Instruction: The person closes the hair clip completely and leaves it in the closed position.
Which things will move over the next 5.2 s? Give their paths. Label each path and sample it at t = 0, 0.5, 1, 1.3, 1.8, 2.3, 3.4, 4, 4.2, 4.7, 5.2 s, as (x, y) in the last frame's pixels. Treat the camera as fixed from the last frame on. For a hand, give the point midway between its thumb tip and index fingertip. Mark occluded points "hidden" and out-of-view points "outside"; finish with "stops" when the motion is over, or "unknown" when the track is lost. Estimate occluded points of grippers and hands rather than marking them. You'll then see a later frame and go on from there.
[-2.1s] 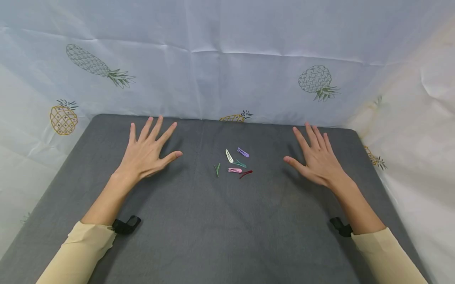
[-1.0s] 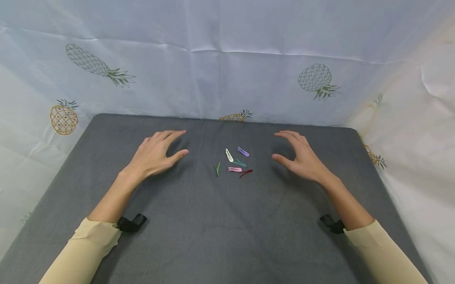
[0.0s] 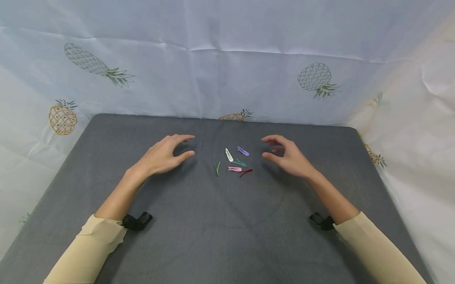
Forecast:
left hand: (191, 146) (199, 148) (207, 149) (212, 148) (220, 148) (227, 147) (238, 149) stops
right hand: (264, 148) (259, 150) (253, 149) (252, 150) (251, 150) (249, 151) (246, 153) stops

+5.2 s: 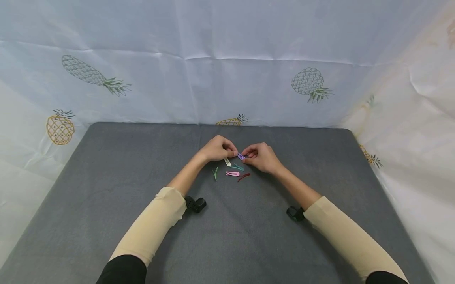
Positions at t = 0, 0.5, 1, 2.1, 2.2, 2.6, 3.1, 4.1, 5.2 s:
purple hair clip: (241, 156) (240, 156) (240, 157) (241, 152) (241, 152) (241, 151) (242, 151) (242, 146) (243, 146)
right hand: (243, 159) (243, 159) (242, 159) (244, 153) (244, 152) (245, 151) (245, 153) (246, 148) (247, 148)

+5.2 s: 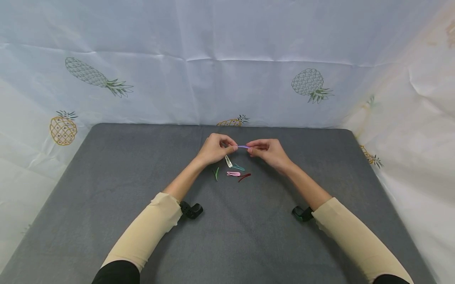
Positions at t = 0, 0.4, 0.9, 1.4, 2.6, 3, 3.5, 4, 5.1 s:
purple hair clip: (243, 147) (243, 148) (244, 151) (244, 154) stops
left hand: (236, 148) (237, 150) (238, 152) (238, 155) (238, 156) (239, 156) (238, 158) (235, 161) (233, 166)
right hand: (248, 148) (248, 149) (249, 152) (249, 156) (250, 157) (249, 157) (246, 160) (243, 165) (242, 170)

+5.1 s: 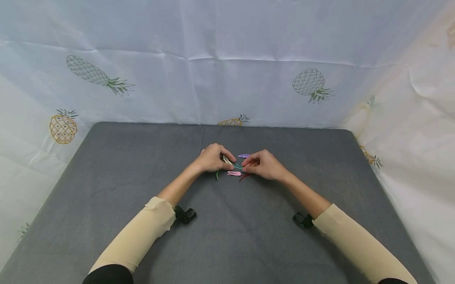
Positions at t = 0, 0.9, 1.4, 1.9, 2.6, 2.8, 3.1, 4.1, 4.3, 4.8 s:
teal hair clip: (239, 166) (240, 165) (239, 159) (240, 159) (242, 156) stops
left hand: (234, 166) (234, 166) (233, 161) (234, 160) (235, 156) stops
right hand: (243, 170) (243, 166) (243, 160) (244, 160) (245, 156) (246, 155) (246, 154) (248, 154) stops

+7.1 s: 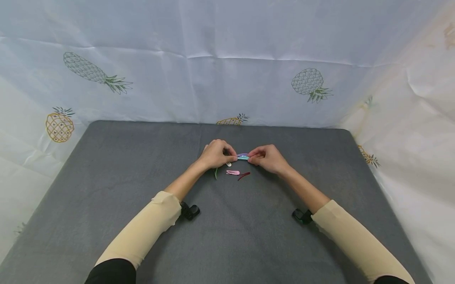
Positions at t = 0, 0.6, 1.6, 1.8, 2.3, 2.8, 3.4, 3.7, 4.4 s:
left hand: (236, 159) (237, 158) (237, 159) (237, 159) (237, 159) (236, 160) (237, 161) (240, 164) (238, 178)
right hand: (249, 159) (249, 160) (248, 160) (248, 160) (249, 160) (249, 159) (248, 164) (247, 168) (246, 174)

